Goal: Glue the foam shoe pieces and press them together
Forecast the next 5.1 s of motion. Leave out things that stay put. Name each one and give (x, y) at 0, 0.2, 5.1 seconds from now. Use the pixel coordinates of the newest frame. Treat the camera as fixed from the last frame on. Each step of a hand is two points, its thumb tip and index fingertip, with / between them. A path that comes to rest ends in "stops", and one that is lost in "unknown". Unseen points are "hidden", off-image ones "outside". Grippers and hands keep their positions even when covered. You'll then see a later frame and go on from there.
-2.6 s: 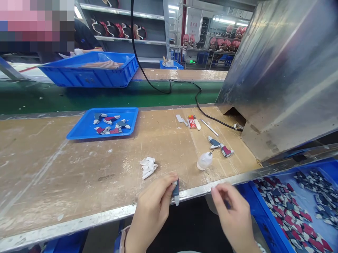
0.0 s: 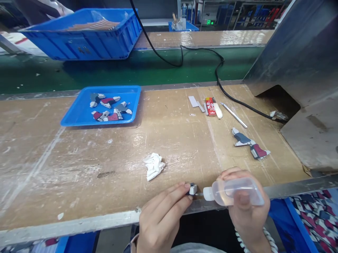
translucent glue bottle: (235, 193) (236, 194) (227, 162)
right hand: (234, 192)/(225, 186) (235, 191)/(226, 185) (226, 170)/(222, 170)

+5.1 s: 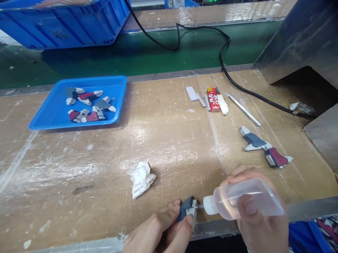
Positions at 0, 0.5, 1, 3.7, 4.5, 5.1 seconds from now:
translucent glue bottle: (244, 200) (285, 209) (257, 173) (235, 172) stops
right hand: (237, 198)/(230, 191) (285, 198)/(262, 189) (271, 174)/(259, 157) unknown

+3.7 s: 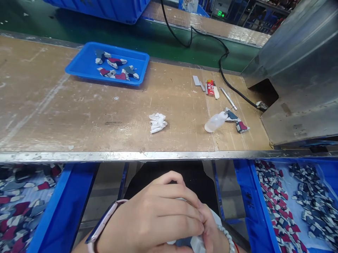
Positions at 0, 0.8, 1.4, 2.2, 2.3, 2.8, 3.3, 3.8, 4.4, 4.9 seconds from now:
blue, maroon and white foam shoe piece: (191, 243) (193, 216) (181, 205) (183, 202) (182, 202) (189, 194) (186, 192) (182, 198) (185, 203) (186, 202)
left hand: (198, 246)/(212, 238) (189, 229)/(190, 219) (185, 214)/(184, 201) (191, 216)/(185, 201) (192, 216)/(186, 200) (193, 200)/(191, 192) (190, 190)/(193, 188) (192, 201)/(195, 196) (197, 209)/(200, 198) (195, 208)/(199, 201)
right hand: (186, 239)/(174, 210) (177, 250)/(188, 227) (180, 224)/(183, 191) (182, 230)/(195, 199) (179, 226)/(190, 200) (203, 194)/(186, 176) (193, 181)/(177, 188) (196, 191)/(172, 186) (197, 208)/(186, 193) (202, 197)/(179, 199)

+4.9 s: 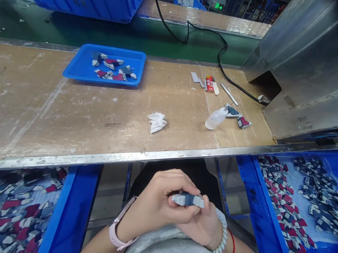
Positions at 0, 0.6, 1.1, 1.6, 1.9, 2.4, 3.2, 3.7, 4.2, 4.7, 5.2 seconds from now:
blue, maroon and white foam shoe piece: (188, 200) (187, 198) (183, 190) (183, 191) (184, 195) (185, 192) (185, 194) (191, 188) (194, 187) (189, 183) (189, 180)
left hand: (198, 206)/(201, 199) (193, 198)/(197, 196) (191, 192)/(193, 190) (190, 195)/(195, 191) (194, 201)/(198, 195) (190, 193)/(197, 190) (193, 193)/(198, 189) (194, 189)/(198, 183) (193, 188)/(200, 181) (192, 184)/(195, 176) (192, 181)/(196, 175)
right hand: (205, 196)/(181, 198) (203, 188)/(178, 196) (196, 180)/(176, 188) (198, 186)/(174, 185) (200, 191)/(175, 183) (197, 188)/(180, 174) (199, 193)/(182, 179) (202, 186)/(187, 175) (205, 191)/(184, 171) (200, 184)/(183, 169) (202, 176)/(182, 171)

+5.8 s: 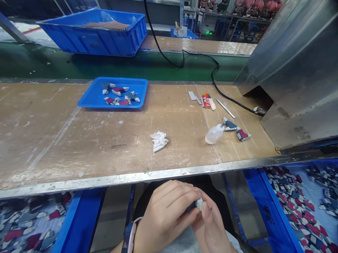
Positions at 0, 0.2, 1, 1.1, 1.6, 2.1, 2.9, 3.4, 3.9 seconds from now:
blue, maroon and white foam shoe piece: (195, 204) (195, 204) (197, 208) (196, 205) (195, 200) (194, 201) (192, 206) (203, 218) (202, 221)
left hand: (199, 205)/(202, 197) (200, 205)/(203, 198) (201, 209)/(205, 201) (199, 204)/(204, 198) (199, 202)/(202, 195) (199, 203)/(202, 196) (202, 217)/(202, 186) outside/(209, 207) (204, 223)/(207, 210)
right hand: (204, 203)/(187, 188) (205, 203)/(187, 189) (206, 208)/(187, 191) (206, 201)/(186, 191) (204, 193)/(189, 192) (204, 193)/(188, 192) (206, 187)/(188, 199) unknown

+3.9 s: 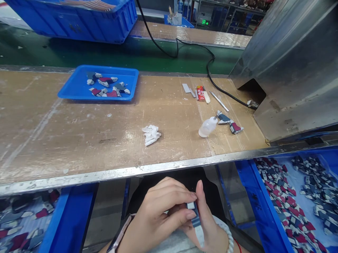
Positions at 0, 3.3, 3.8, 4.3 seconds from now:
maroon, blue and white foam shoe piece: (236, 128) (224, 194) (208, 202) (199, 186)
right hand: (202, 182)/(189, 220) (239, 226)/(209, 177) (219, 218)/(188, 203) (210, 199)/(182, 194)

